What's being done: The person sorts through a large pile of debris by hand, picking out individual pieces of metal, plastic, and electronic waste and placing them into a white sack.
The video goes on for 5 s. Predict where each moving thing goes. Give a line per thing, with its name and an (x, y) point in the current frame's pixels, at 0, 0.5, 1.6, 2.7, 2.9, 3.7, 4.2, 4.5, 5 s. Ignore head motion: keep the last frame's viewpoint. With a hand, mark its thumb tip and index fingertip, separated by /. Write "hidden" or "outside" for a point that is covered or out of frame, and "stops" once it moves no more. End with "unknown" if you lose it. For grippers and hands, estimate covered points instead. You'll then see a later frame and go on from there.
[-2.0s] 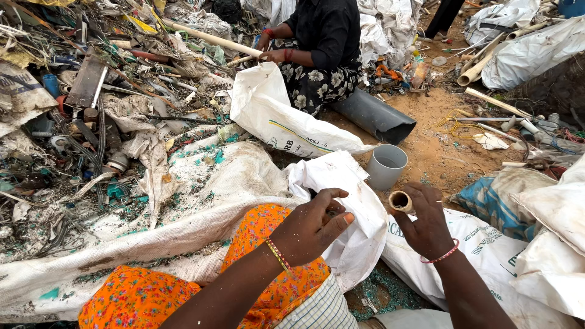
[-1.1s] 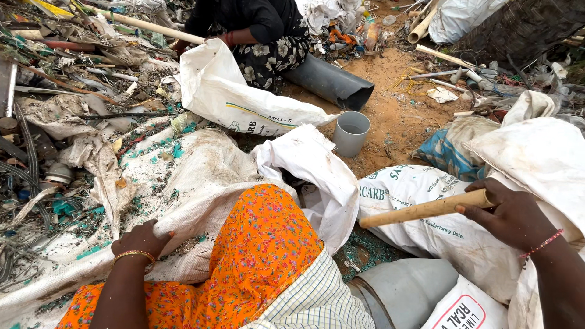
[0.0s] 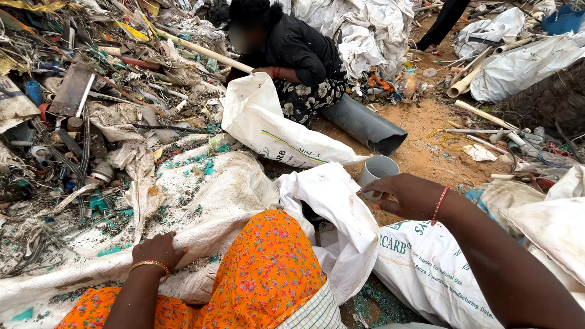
round grey pipe fitting: (101, 173) (101, 173) (121, 176) hidden hidden (170, 191) (170, 208) (183, 210) (179, 206)
small white pipe piece: hidden hidden hidden hidden hidden (220, 168) (219, 168) (205, 186) (213, 170)
large dirty white woven sack: (174, 228) (137, 253) stops
left hand: (187, 250)/(172, 235) (188, 240)/(173, 223) (125, 226)/(114, 220) (134, 217)/(122, 214) (137, 221)/(123, 215) (181, 173)/(189, 180) (164, 192)/(185, 193) (170, 189)/(188, 189) (209, 214)/(185, 182)
right hand: (376, 205)/(363, 189) (356, 250)/(348, 234) (142, 178)/(130, 166) (142, 177)/(140, 176) (131, 197)/(112, 184) (229, 150)/(213, 160) (233, 144)/(213, 160) (206, 189)/(200, 173) (207, 182)/(211, 164)

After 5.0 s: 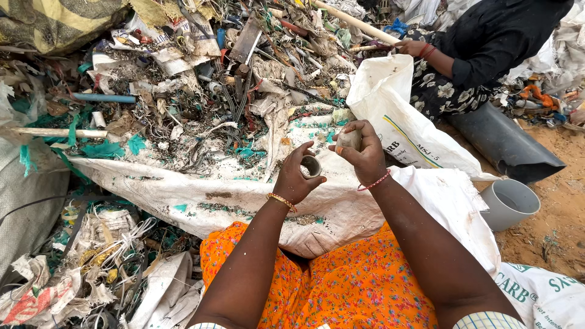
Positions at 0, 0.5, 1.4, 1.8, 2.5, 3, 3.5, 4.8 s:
round grey pipe fitting: (309, 166) (309, 168) hidden hidden (306, 166) (302, 162) (328, 149) (367, 145)
small white pipe piece: (348, 140) (322, 162) (314, 156) (320, 155) (327, 158) (314, 143) (293, 156) (300, 166)
left hand: (326, 182)/(312, 144) (330, 176)/(319, 150) (321, 166)/(311, 147) (315, 163)/(307, 148) (323, 169)/(314, 150) (313, 157)/(299, 133) (283, 151)/(288, 141) (308, 171)/(295, 149)
right hand: (340, 151)/(347, 133) (331, 164)/(322, 128) (320, 150)/(316, 139) (310, 161)/(311, 144) (330, 142)/(324, 149) (314, 162)/(305, 149) (324, 165)/(330, 133) (381, 137)/(365, 139)

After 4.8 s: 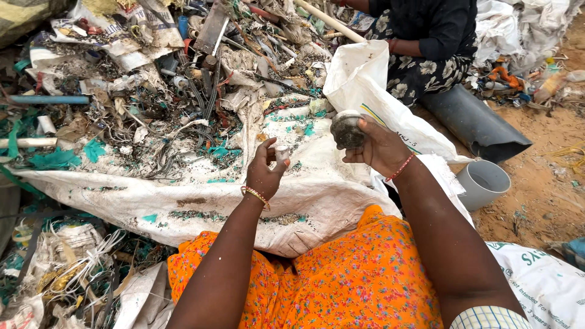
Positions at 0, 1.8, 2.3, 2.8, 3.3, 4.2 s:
small white pipe piece: (282, 154) outside outside stops
large dirty white woven sack: (219, 190) (219, 190) (219, 190) (219, 190) (219, 190) (240, 189)
left hand: (288, 159)/(274, 137) outside (69, 314)/(45, 321) (76, 311)/(54, 318) (134, 203)/(110, 195) (220, 177)/(224, 176)
right hand: (362, 120)/(346, 123) (355, 172)/(354, 157) (342, 185)/(339, 173) (345, 179)/(343, 170) (310, 183)/(304, 170) (296, 167)/(301, 165)

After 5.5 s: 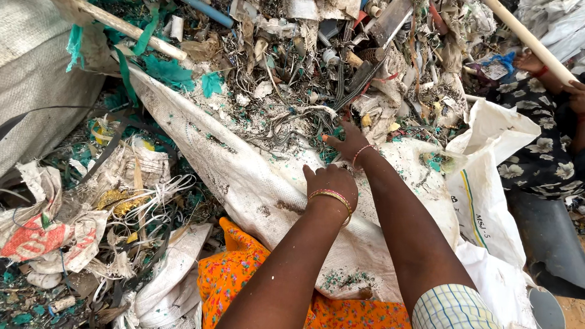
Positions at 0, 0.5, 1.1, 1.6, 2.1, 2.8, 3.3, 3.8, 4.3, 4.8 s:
large dirty white woven sack: (302, 196) (287, 186) (289, 186) (286, 187) (288, 187) (311, 208) (322, 221) (325, 220) (297, 193) (297, 193)
tangle of grey wires with white strip: (292, 125) (323, 75) (263, 67) (263, 67) (263, 67) hidden hidden hidden hidden hidden
small beige cap with red inside: hidden hidden hidden hidden hidden hidden (398, 196) (413, 194) (437, 194) (444, 197)
bunch of reddish-brown scraps and wire: hidden hidden hidden hidden (351, 164) (373, 192) (373, 192) (373, 192) (373, 192) (400, 208)
left hand: (344, 186)/(339, 177) (328, 179)/(319, 169) (326, 178)/(317, 165) (325, 176)/(315, 161) (327, 173)/(316, 162) (312, 181)/(308, 169) (342, 199)/(338, 187) (354, 197)/(350, 185) (353, 212)/(351, 207) (414, 204)/(413, 194)
right hand: (325, 143)/(340, 123) (357, 69)/(361, 69) (333, 129)/(348, 112) (329, 119)/(347, 107) (345, 179)/(341, 165) (418, 200)/(411, 193) (403, 201)/(390, 185) (416, 200)/(414, 185) (452, 197)/(429, 185) (462, 197)/(439, 182)

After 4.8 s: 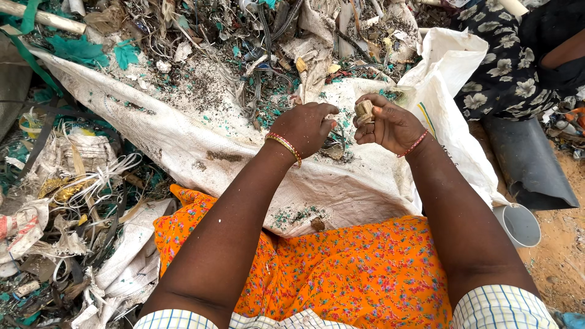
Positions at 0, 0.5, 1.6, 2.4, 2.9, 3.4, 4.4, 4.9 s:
large dirty white woven sack: (251, 154) (251, 154) (251, 154) (251, 154) (251, 154) (251, 154) (251, 154) (262, 137)
small beige cap with red inside: (365, 111) (336, 114) (205, 60) (222, 51) hidden hidden outside (28, 250)
bunch of reddish-brown scraps and wire: (335, 135) (324, 147) (249, 66) (272, 109) (313, 86) (318, 105) (57, 151) hidden
long grey ribbon cable: hidden hidden (240, 21) (240, 21) (293, 30) (317, 42) (146, 46) (210, 21)
left hand: (332, 123)/(334, 115) (336, 122)/(336, 106) (201, 61)/(198, 52) (217, 55)/(218, 52) (299, 79)/(296, 84) (334, 85)/(337, 101) (28, 129)/outside (26, 229)/outside
right hand: (378, 107)/(359, 99) (349, 109)/(338, 114) (273, 79)/(258, 43) (272, 105)/(270, 99) (321, 104)/(322, 91) (337, 125)/(338, 97) (315, 146)/(320, 125) (314, 155)/(318, 135)

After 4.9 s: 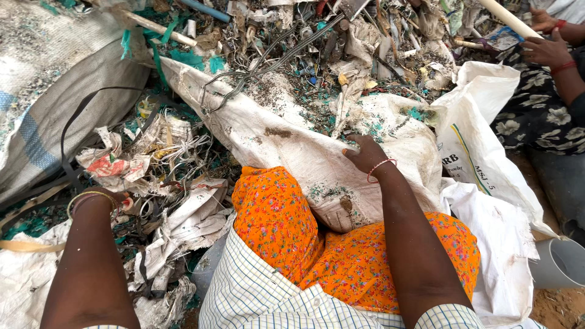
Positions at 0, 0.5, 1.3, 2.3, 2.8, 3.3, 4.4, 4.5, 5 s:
long grey ribbon cable: (270, 64) (270, 64) (297, 71) (337, 84) (336, 90) (325, 80) (336, 74) (337, 74) (347, 84)
left hand: (129, 186)/(100, 194) (259, 104)/(249, 82) (307, 96)/(300, 110) (323, 135)/(316, 142) (319, 123)/(309, 125) (340, 143)/(337, 135) (329, 98)/(339, 104) (331, 95)/(340, 101) (337, 97)/(347, 97)
right hand: (344, 153)/(349, 138) (331, 166)/(337, 145) (341, 106)/(336, 105) (345, 114)/(339, 114) (349, 129)/(343, 128) (338, 123)/(331, 133) (337, 129)/(333, 142) (338, 127)/(333, 138) (343, 128)/(350, 138)

